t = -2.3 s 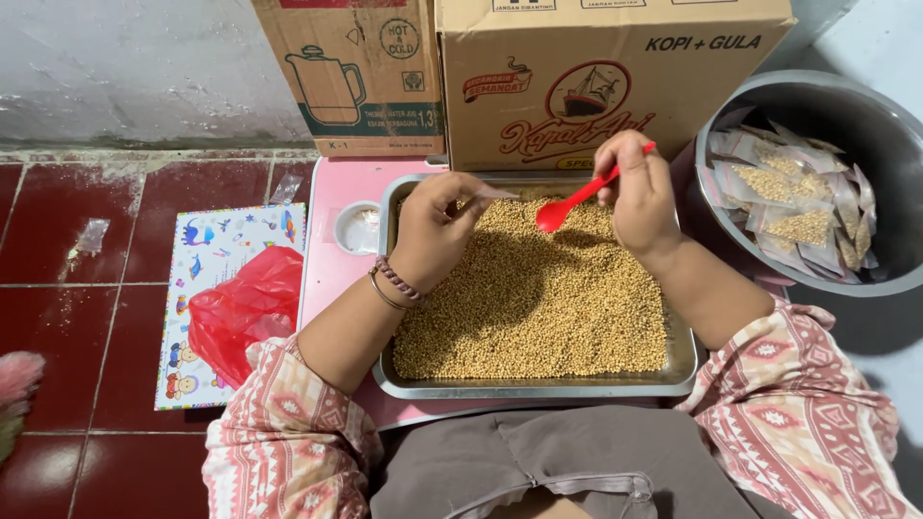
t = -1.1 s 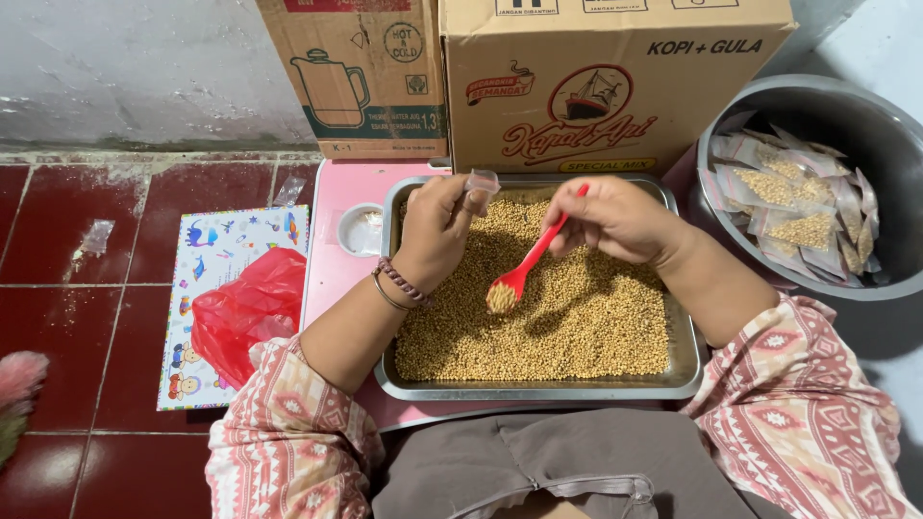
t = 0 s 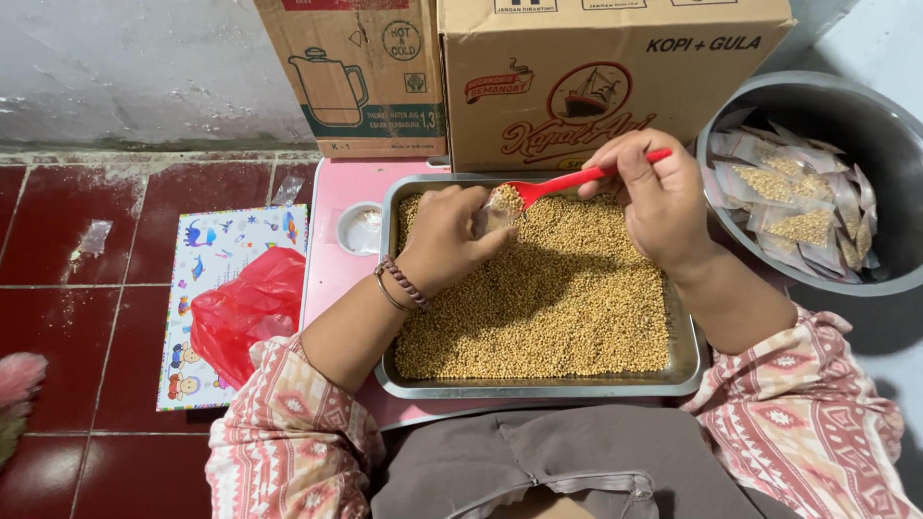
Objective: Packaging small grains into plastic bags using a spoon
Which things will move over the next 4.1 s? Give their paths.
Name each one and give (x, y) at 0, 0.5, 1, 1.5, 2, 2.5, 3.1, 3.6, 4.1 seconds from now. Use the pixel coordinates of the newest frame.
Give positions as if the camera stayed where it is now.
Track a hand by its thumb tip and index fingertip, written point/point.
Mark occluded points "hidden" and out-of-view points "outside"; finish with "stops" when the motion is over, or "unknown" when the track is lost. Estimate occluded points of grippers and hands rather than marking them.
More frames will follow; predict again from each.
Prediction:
red plastic spoon: (574, 179) (554, 216) (574, 202) (545, 225) (541, 235) (679, 190) (746, 231) (813, 271) (632, 314)
small clear zip bag: (493, 216) (487, 216) (488, 211) (517, 239) (523, 253) (607, 191) (845, 123) hidden hidden
left hand: (513, 232)/(487, 224) (509, 236)/(482, 222) (506, 228)/(496, 212) (526, 259)/(516, 234) (522, 256)/(515, 257) (521, 254)/(517, 237) (518, 240)/(502, 238) (468, 182)/(479, 197) (313, 199)/(359, 193)
right hand: (629, 142)/(607, 165) (581, 237)/(566, 225) (603, 230)/(583, 224) (528, 236)/(527, 235) (535, 250)/(535, 249) (651, 188)/(655, 185) unknown

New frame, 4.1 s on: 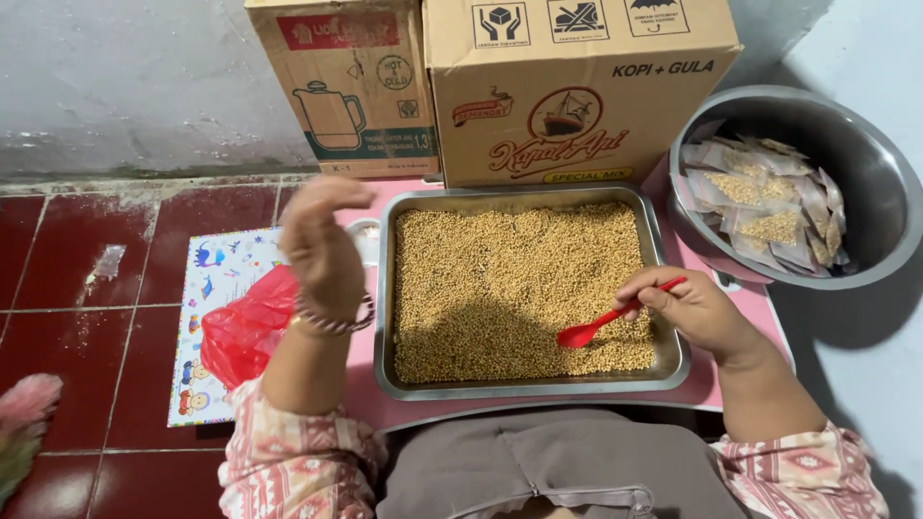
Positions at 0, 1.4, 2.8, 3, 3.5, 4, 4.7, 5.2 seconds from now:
red plastic spoon: (616, 313) (664, 275) (666, 273) (664, 273) (667, 274) (671, 279) (661, 281) (555, 242)
bunch of empty clear zip bags: hidden hidden hidden (263, 354) (210, 366) (433, 261) (438, 243) (416, 239)
left hand: (310, 212)/(353, 205) (299, 326)/(272, 330) (265, 354)/(274, 342) (265, 353)/(267, 352) (206, 345)/(200, 335) (423, 247)/(438, 238) (451, 218)/(459, 211) (516, 269)/(513, 262)
right hand: (644, 292)/(624, 294) (711, 253)/(689, 256) (711, 252)/(689, 254) (711, 252)/(690, 254) (714, 251)/(693, 254) (721, 255)/(698, 258) (705, 260)/(681, 262) (543, 242)/(543, 230)

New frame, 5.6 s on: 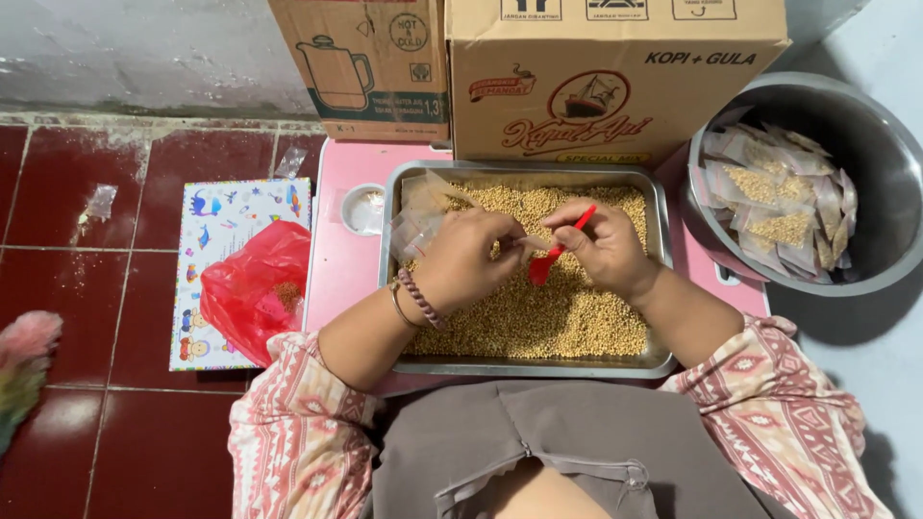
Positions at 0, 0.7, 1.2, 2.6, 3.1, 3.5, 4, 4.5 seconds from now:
red plastic spoon: (560, 245) (554, 258) (553, 254) (551, 257) (562, 241) (586, 209) (580, 195) (582, 204)
small clear zip bag: (531, 244) (528, 245) (521, 234) (520, 242) (517, 234) (511, 226) stops
left hand: (519, 258)/(522, 246) (529, 249)/(524, 248) (511, 217)/(518, 204) (533, 256)/(534, 220) (530, 249)/(530, 212) (526, 243)/(522, 203) stops
right hand: (556, 229)/(548, 223) (540, 236)/(540, 235) (543, 231)/(546, 223) (543, 234)/(543, 228) (566, 208)/(551, 208) (622, 172)/(610, 169) (623, 168)/(603, 177) (611, 168)/(595, 178)

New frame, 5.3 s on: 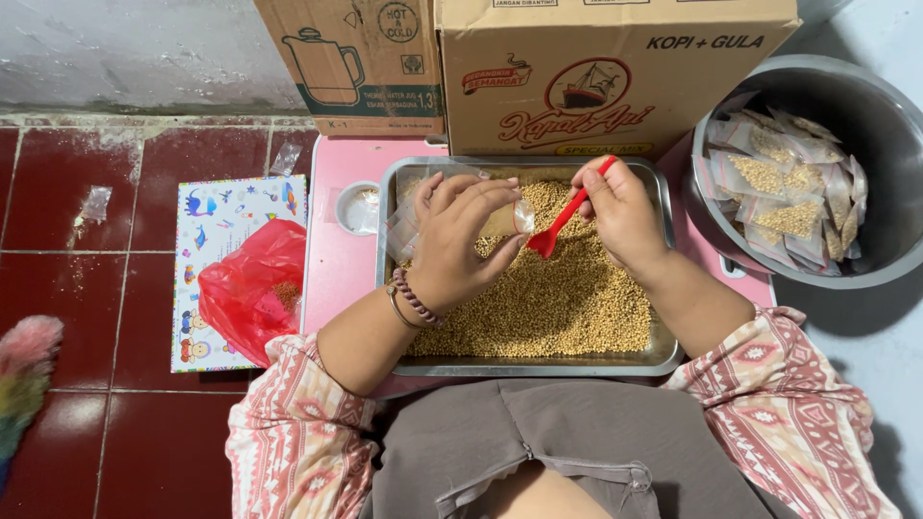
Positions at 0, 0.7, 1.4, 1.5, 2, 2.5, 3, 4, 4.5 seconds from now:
red plastic spoon: (570, 209) (555, 224) (545, 239) (545, 239) (550, 235) (610, 194) (607, 186) (600, 213) (596, 226)
right hand: (589, 170)/(575, 180) (566, 187)/(556, 193) (552, 207)/(544, 206) (552, 207)/(545, 206) (564, 198)/(557, 195) (654, 153)/(647, 153) (670, 159)/(662, 156) (648, 207)/(642, 205) (633, 236)/(629, 228)

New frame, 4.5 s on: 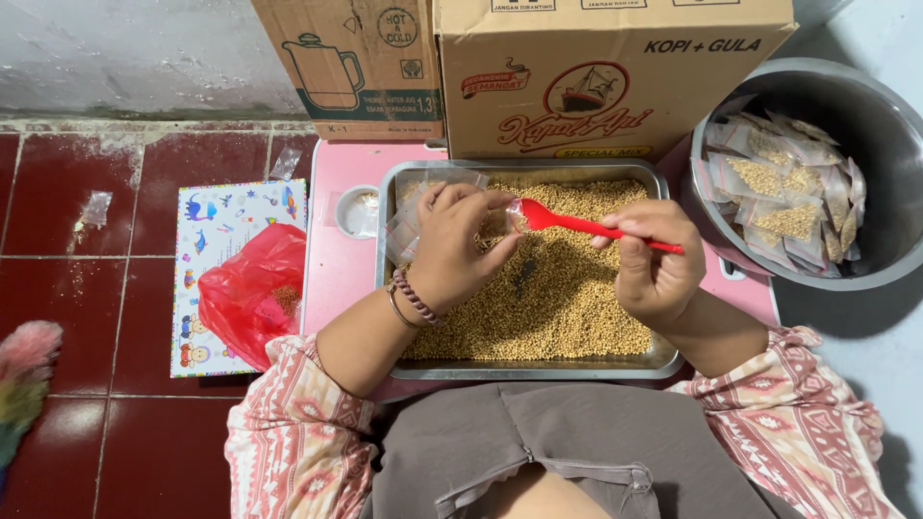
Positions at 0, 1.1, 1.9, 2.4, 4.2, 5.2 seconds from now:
red plastic spoon: (594, 228) (586, 222) (577, 242) (567, 262) outside (621, 196)
small clear zip bag: (503, 221) (514, 231) (527, 252) (530, 266) (831, 186) hidden
small clear zip bag: hidden hidden hidden hidden (498, 208) (508, 228)
left hand: (519, 238)/(511, 199) (523, 240)/(516, 216) (531, 256)/(531, 250) (527, 269)/(527, 266) (494, 224)/(495, 214) (512, 221)/(515, 207)
right hand: (631, 237)/(627, 230) (580, 229)/(571, 221) (538, 249)/(539, 244) (546, 265)/(548, 268) (892, 161)/(901, 149) (678, 177)/(650, 181)

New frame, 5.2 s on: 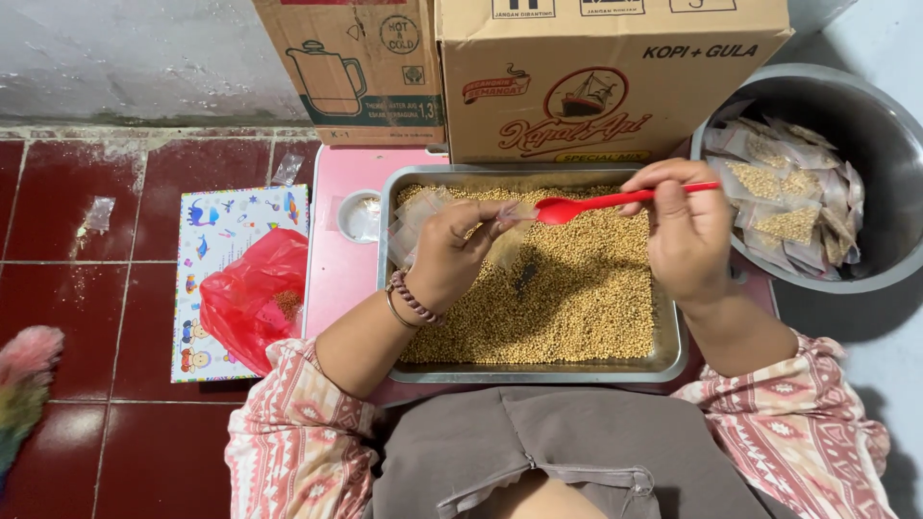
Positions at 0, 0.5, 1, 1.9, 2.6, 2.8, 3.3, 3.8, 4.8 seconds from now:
red plastic spoon: (620, 199) (625, 211) (600, 220) (567, 211) (540, 266) (550, 253) (606, 189) (593, 215) (566, 235)
small clear zip bag: (509, 231) (516, 243) (513, 245) (509, 227) (508, 223) (502, 216) (503, 222) (505, 228) (538, 249)
left hand: (513, 223)/(516, 210) (518, 230)/(527, 201) (537, 273)/(531, 206) (528, 250)/(521, 194) (527, 247)/(518, 190) (522, 237)/(512, 182) (524, 244)/(514, 195) (525, 247)/(518, 197) (533, 256)/(535, 239)
right hand: (676, 180)/(649, 184) (692, 206)/(664, 205) (646, 207)/(630, 211) (587, 190)/(570, 197) (560, 235)/(544, 242) (580, 212)/(565, 220) (667, 164)/(652, 164) (642, 204)/(627, 205) (545, 257)/(543, 235)

